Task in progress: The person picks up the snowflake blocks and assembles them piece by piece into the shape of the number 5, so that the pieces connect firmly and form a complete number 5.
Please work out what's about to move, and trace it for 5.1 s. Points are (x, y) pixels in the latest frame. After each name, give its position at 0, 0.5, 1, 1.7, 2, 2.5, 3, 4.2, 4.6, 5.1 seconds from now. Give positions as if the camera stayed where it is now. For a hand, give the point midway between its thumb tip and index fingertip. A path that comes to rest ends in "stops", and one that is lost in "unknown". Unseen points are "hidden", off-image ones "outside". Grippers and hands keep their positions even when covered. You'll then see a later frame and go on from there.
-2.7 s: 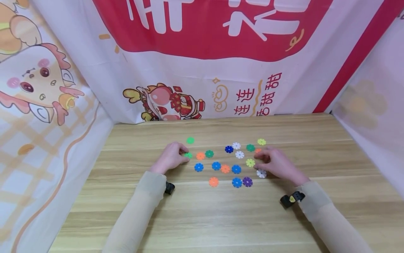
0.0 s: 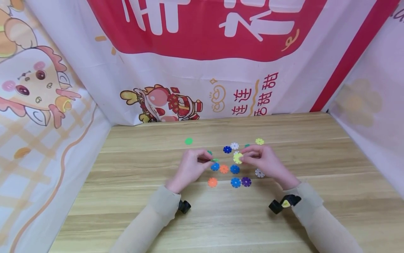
light green snowflake block: (215, 160) (221, 163) (223, 167) (223, 169) (222, 168) (223, 167) stops
yellow snowflake block: (238, 158) (230, 163) (229, 165) (228, 167) (228, 168) (231, 167) (233, 168) stops
left hand: (212, 161) (216, 164) (219, 167) (219, 170) (218, 169) (211, 162) (191, 143) (187, 141) (187, 143) (187, 145)
right hand: (236, 155) (229, 160) (227, 163) (225, 165) (223, 169) (225, 168) (228, 169) stops

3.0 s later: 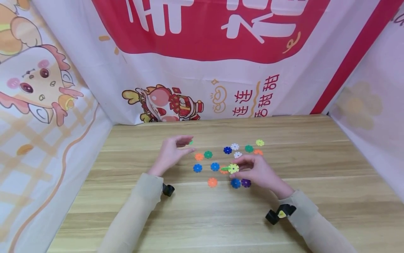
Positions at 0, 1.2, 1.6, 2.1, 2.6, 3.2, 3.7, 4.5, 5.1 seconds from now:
light green snowflake block: (191, 143) (190, 142) (191, 143) (191, 144) (197, 150) (208, 160) (215, 166) (217, 169) (217, 168)
left hand: (192, 143) (187, 142) (188, 143) (188, 145) (194, 149) (204, 156) (210, 162) (214, 166) (213, 165)

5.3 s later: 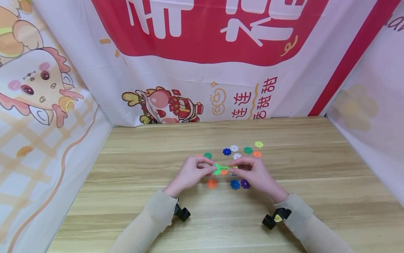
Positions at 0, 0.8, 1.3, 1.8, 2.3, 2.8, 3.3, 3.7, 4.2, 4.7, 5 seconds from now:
light green snowflake block: (224, 168) (225, 170) (226, 170) (228, 168) (230, 166) stops
yellow snowflake block: (233, 167) (232, 169) (234, 169) (236, 167) (238, 166) (239, 166) stops
light green snowflake block: (217, 169) (218, 172) (220, 171) (222, 169) (224, 167) stops
left hand: (213, 166) (214, 169) (216, 168) (216, 166) (201, 158) (196, 166) (196, 170) (196, 170) (195, 168) stops

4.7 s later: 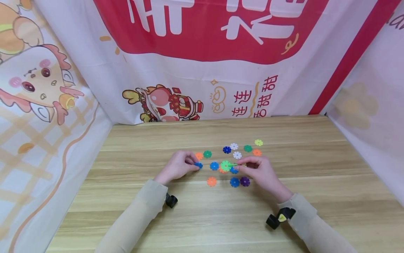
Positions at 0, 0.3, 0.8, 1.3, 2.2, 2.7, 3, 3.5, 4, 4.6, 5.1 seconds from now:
light green snowflake block: (232, 165) (232, 165) (232, 165) (231, 166) (229, 167) (230, 170) (232, 170) (233, 172) (232, 174) (233, 172) (238, 168)
yellow snowflake block: (241, 165) (241, 165) (241, 165) (239, 166) (237, 167) (238, 170) (240, 170) (241, 172) (240, 174) (241, 172) (246, 168)
light green snowflake block: (226, 166) (226, 166) (226, 166) (224, 167) (222, 169) (223, 171) (224, 171) (226, 173) (224, 176) (225, 173) (230, 168)
blue snowflake block: (198, 165) (201, 165) (207, 165) (210, 166) (213, 169) (216, 170) (216, 171) (217, 173) (217, 175) (217, 173) (222, 168)
left hand: (196, 165) (198, 166) (205, 165) (208, 168) (211, 171) (213, 172) (213, 172) (214, 174) (214, 177) (213, 173) (204, 155)
right hand: (232, 165) (233, 166) (232, 166) (230, 166) (227, 167) (221, 170) (221, 171) (223, 172) (222, 176) (223, 172) (228, 168)

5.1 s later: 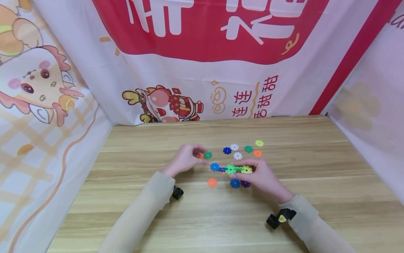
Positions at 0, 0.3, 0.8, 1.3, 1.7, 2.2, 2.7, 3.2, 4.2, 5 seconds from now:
dark green snowflake block: (208, 155) (208, 155) (208, 155) (211, 153) (213, 158) (213, 166) (213, 170) (214, 171) stops
left hand: (205, 156) (206, 153) (205, 155) (209, 153) (210, 157) (210, 164) (211, 167) (212, 168) stops

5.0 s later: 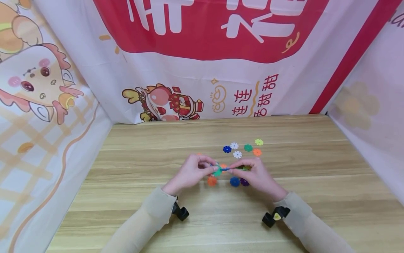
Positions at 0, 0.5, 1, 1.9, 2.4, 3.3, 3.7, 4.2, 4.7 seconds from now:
blue snowflake block: (225, 169) (224, 169) (226, 166) (227, 169) (226, 169) (229, 169) (229, 168) (230, 165) (231, 162)
dark green snowflake block: (217, 171) (217, 171) (218, 167) (220, 170) (221, 169) (223, 168) (224, 168) (226, 165) (227, 161)
orange snowflake block: hidden hidden hidden hidden hidden (199, 157) (200, 156) (202, 157) (210, 159)
left hand: (214, 168) (216, 165) (215, 163) (217, 166) (208, 157) (197, 156) (197, 156) (199, 157) (208, 161)
right hand: (225, 170) (224, 170) (226, 165) (225, 170) (226, 169) (229, 169) (228, 168) (229, 163) (230, 161)

